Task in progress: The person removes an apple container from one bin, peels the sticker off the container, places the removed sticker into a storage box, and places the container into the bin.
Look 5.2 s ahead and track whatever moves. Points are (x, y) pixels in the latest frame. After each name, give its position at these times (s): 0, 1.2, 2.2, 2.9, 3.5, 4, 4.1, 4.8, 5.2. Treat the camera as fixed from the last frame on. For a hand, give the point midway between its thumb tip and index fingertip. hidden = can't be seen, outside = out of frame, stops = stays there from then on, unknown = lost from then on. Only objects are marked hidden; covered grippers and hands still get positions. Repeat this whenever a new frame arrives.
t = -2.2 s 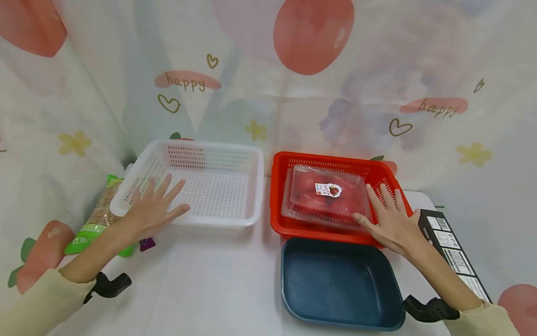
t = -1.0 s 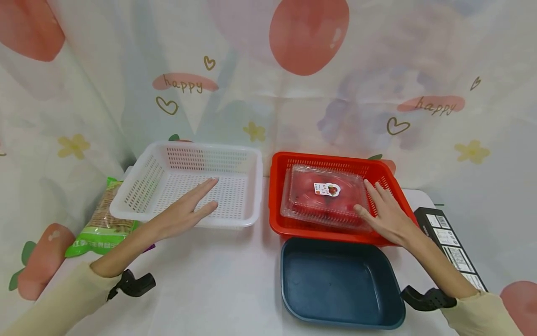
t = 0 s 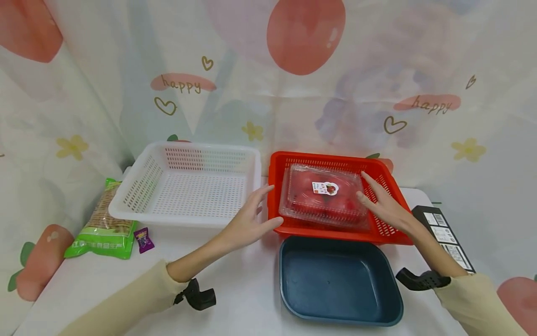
clear plastic apple container: (324, 195) (324, 195) (323, 196) (324, 196) (327, 193) (329, 193) (329, 193) (335, 189) (343, 184)
white fruit label sticker: (325, 189) (325, 189) (325, 189) (325, 189) (328, 186) (329, 186) (329, 186) (335, 181) (345, 175)
right hand: (368, 186) (357, 190) (357, 191) (359, 188) (365, 183) (367, 181) (367, 181) (374, 177) (387, 174)

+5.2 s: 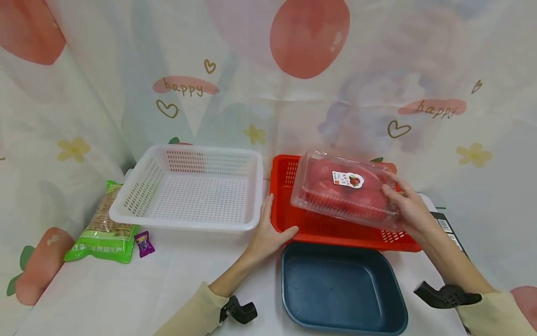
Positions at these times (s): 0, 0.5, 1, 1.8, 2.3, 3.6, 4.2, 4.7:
clear plastic apple container: (347, 189) (348, 196) (348, 216) (337, 241) (333, 249) (296, 253) (264, 254) (247, 258)
white fruit label sticker: (348, 179) (351, 187) (353, 206) (338, 230) (335, 239) (298, 242) (266, 242) (248, 247)
left hand: (295, 209) (295, 208) (294, 209) (282, 208) (285, 213) (251, 231) (220, 229) (205, 232)
right hand: (391, 178) (401, 187) (408, 206) (398, 227) (396, 232) (356, 230) (321, 233) (303, 238)

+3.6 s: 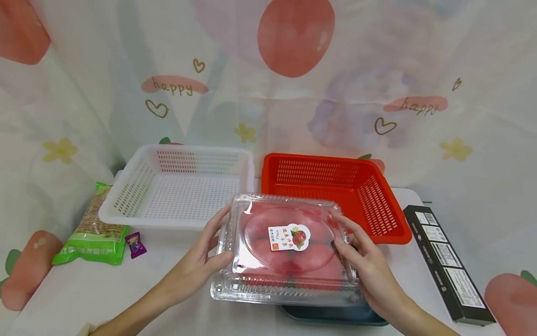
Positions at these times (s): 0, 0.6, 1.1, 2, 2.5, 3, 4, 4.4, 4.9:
clear plastic apple container: (287, 248) (255, 250) (238, 255) (210, 273) (204, 287) (199, 286) (193, 284) stops
white fruit label sticker: (289, 237) (257, 239) (239, 243) (209, 263) (205, 279) (200, 278) (193, 275) stops
left hand: (242, 227) (211, 227) (196, 230) (168, 252) (165, 269) (164, 268) (160, 265) (166, 263) (180, 245)
right hand: (344, 224) (311, 228) (293, 234) (264, 252) (256, 269) (248, 271) (236, 269) (234, 270) (235, 266)

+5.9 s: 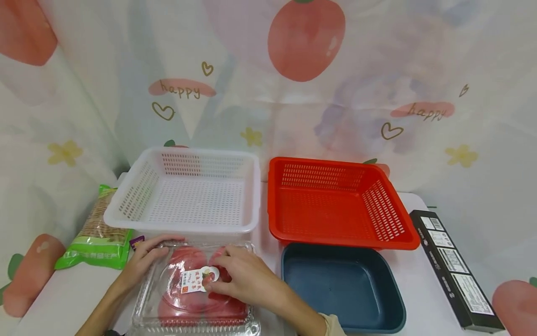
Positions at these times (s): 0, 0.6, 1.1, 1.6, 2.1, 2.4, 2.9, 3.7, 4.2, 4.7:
right hand: (219, 278) (220, 279) (222, 270) (224, 267) (226, 267) (224, 267) (222, 267) (220, 276) stops

